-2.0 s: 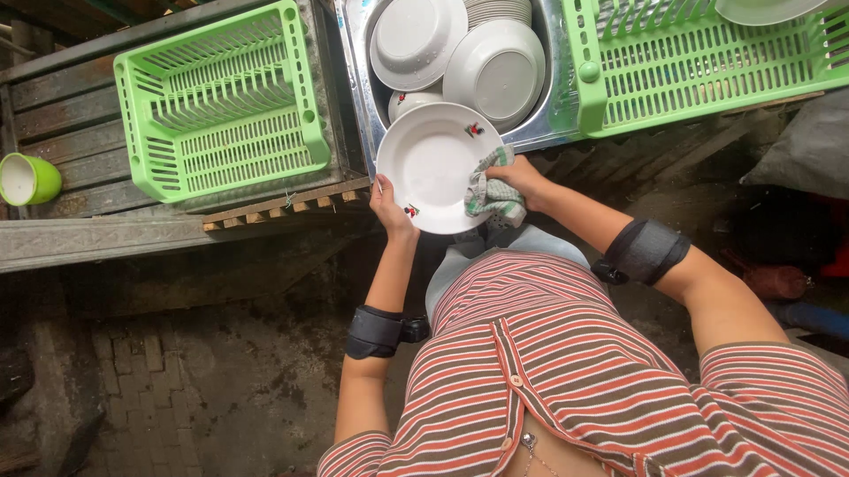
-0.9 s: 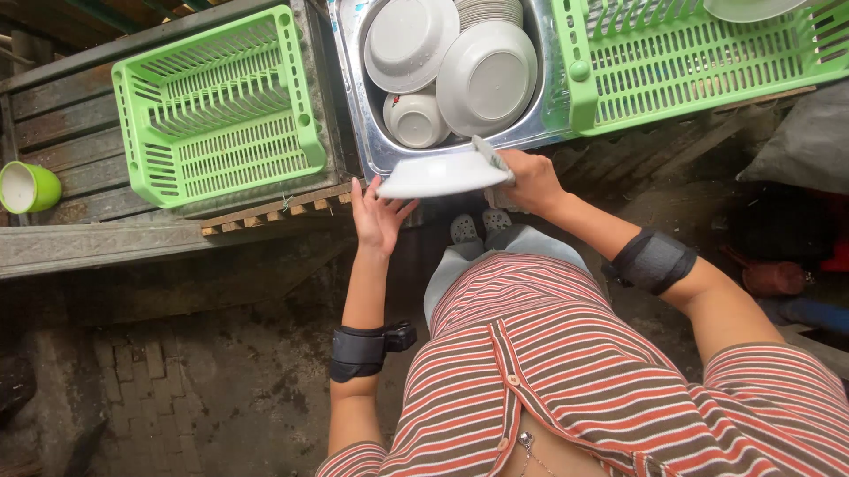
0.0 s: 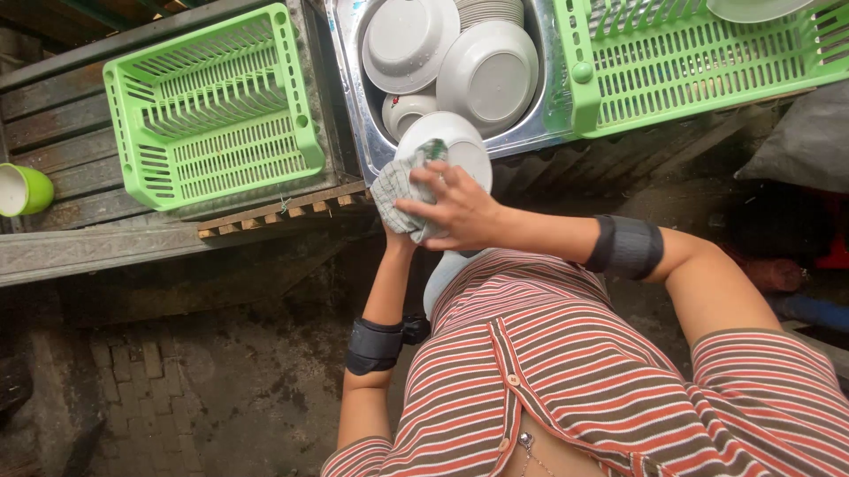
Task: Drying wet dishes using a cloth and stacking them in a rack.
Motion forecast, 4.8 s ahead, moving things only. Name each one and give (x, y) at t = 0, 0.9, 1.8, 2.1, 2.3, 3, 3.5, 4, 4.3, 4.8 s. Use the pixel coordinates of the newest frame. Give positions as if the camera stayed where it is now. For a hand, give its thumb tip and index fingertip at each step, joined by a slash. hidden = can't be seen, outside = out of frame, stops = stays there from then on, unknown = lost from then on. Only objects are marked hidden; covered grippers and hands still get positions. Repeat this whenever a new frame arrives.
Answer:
white deep plate with rooster motifs: (443, 170) (442, 201) (445, 200) (450, 194) (464, 199) (438, 189) (417, 161) (426, 173) (411, 168) (432, 181)
green and grey checked cloth: (405, 189) (426, 151) (454, 170) (492, 160) (485, 156) (459, 159) (418, 168) (419, 176) (430, 183) (468, 163)
left hand: (392, 184)/(404, 167) (433, 192)/(424, 173) (442, 209)/(443, 190) (438, 212)/(435, 188) (458, 221)/(454, 201) (449, 207)/(440, 189) (362, 174)/(392, 163) (367, 176)/(391, 167) (355, 185)/(381, 168) (376, 182)/(401, 171)
right hand: (428, 233)/(400, 191) (433, 174)/(422, 150) (438, 144)/(436, 134) (486, 106)/(474, 121) (462, 104)/(468, 115) (438, 120)/(436, 106) (424, 210)/(400, 182) (400, 203)/(382, 171) (432, 230)/(401, 202) (426, 141)/(405, 124)

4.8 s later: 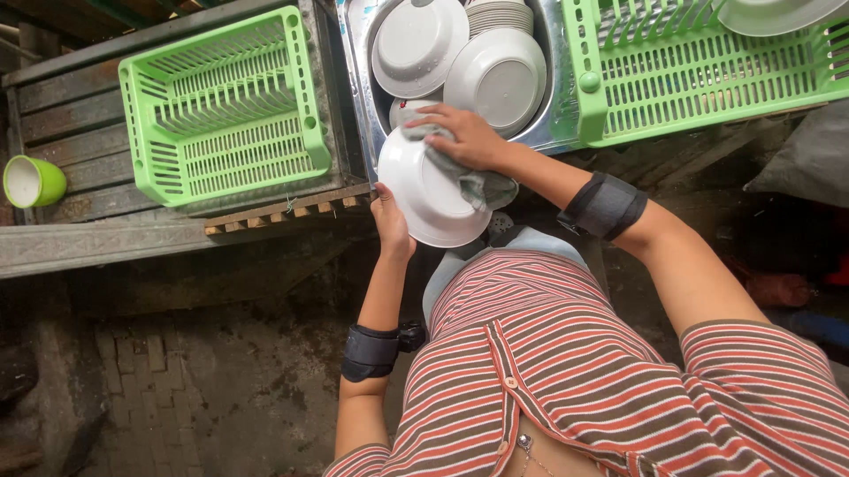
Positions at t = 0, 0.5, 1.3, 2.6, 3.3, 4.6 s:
white deep plate with rooster motifs: (434, 184) (426, 184) (447, 156) (422, 181) (450, 181) (456, 186)
green and grey checked cloth: (470, 167) (472, 169) (449, 170) (475, 187) (443, 163) (476, 211)
left hand: (378, 183)/(404, 174) (370, 188)/(401, 182) (381, 177)/(401, 151) (349, 173)/(405, 159) (411, 215)/(418, 184) (421, 226)/(426, 185)
right hand: (429, 144)/(409, 127) (443, 125)/(432, 119) (410, 201)/(386, 177) (453, 173)/(464, 151) (437, 143)/(437, 109) (482, 229)/(467, 209)

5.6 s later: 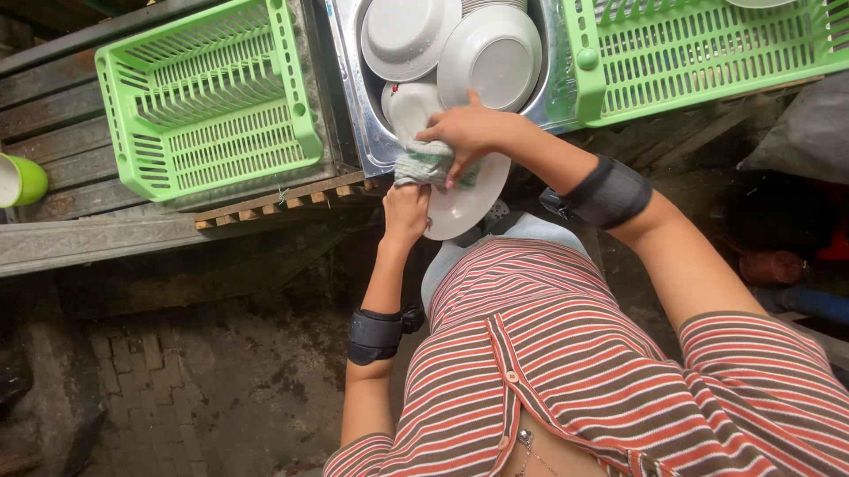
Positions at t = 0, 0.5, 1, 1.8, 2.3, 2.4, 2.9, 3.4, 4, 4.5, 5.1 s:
white deep plate with rooster motifs: (454, 186) (456, 194) (449, 186) (434, 153) (433, 142) (433, 142) (448, 173) (427, 145) (427, 134) (438, 159) (426, 130)
green and grey checked cloth: (431, 163) (439, 160) (449, 142) (469, 139) (470, 156) (473, 150) (485, 152) (472, 146) (467, 160) (487, 154) (466, 153)
left hand: (425, 182)/(422, 184) (415, 174)/(411, 170) (404, 160)/(403, 153) (385, 159)/(382, 159) (402, 186)/(393, 181) (412, 189)/(396, 182) (397, 159)/(408, 160) (374, 156)/(385, 144) (413, 185)/(419, 170) (397, 161)/(400, 148) (386, 164)/(385, 149)
right hand: (443, 185)/(408, 135) (449, 160)/(441, 150) (446, 146)/(443, 127) (473, 143)/(484, 129) (472, 161)/(479, 152) (478, 154)/(479, 142) (482, 149)/(479, 131) (475, 149)/(475, 136) (467, 169)/(464, 160) (487, 161)/(482, 146) (464, 157)/(464, 148)

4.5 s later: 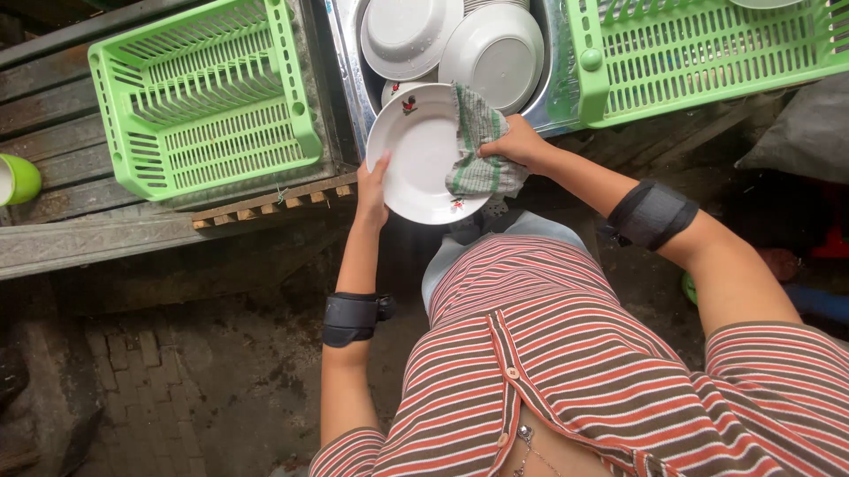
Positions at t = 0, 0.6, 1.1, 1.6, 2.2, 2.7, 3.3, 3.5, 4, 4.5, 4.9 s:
white deep plate with rooster motifs: (431, 154) (420, 125) (434, 126) (414, 138) (403, 133) (408, 152) (392, 151) (403, 163) (435, 157) (432, 162) (445, 162)
green and grey checked cloth: (480, 148) (459, 147) (480, 135) (462, 136) (455, 148) (456, 147) (451, 169) (452, 148) (407, 145) (435, 209) (458, 129)
left hand: (390, 155)/(394, 143) (380, 158)/(380, 144) (411, 171)/(413, 163) (368, 154)/(375, 140) (423, 185)/(438, 181) (360, 171)/(369, 158) (361, 185)/(367, 173) (364, 190)/(371, 177) (370, 182)/(383, 161) (366, 178)/(383, 162) (384, 168)/(400, 157)
right hand: (480, 155)/(475, 140) (457, 152)/(457, 142) (480, 141)/(476, 130) (462, 145)/(458, 131) (453, 154)/(449, 145) (454, 152)/(449, 141) (449, 174)/(459, 142) (452, 154)/(480, 90) (420, 180)/(394, 125) (436, 224)/(423, 201) (455, 159)/(442, 131)

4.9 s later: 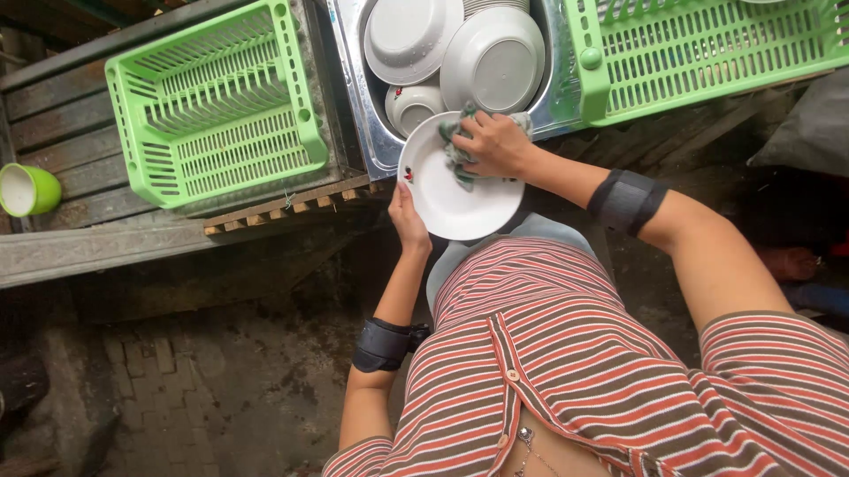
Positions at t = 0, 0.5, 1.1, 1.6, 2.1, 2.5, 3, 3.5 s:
white deep plate with rooster motifs: (460, 176) (459, 179) (509, 154) (521, 168) (536, 139) (503, 162) (503, 168) (494, 166)
green and grey checked cloth: (474, 143) (443, 184) (496, 153) (546, 148) (497, 169) (534, 154) (538, 165) (462, 160)
left hand: (399, 183)/(415, 171) (388, 185)/(410, 167) (463, 160)/(431, 139) (577, 176)/(560, 133) (527, 172)/(503, 134) (554, 154)/(529, 116) (570, 203)/(549, 137) (480, 155)/(454, 132)
right hand: (470, 173)/(458, 146) (457, 169)/(448, 120) (553, 114)/(534, 115) (568, 109)/(541, 126) (589, 91)/(560, 107) (551, 100)/(525, 122) (546, 101)/(515, 123) (526, 106)/(505, 122)

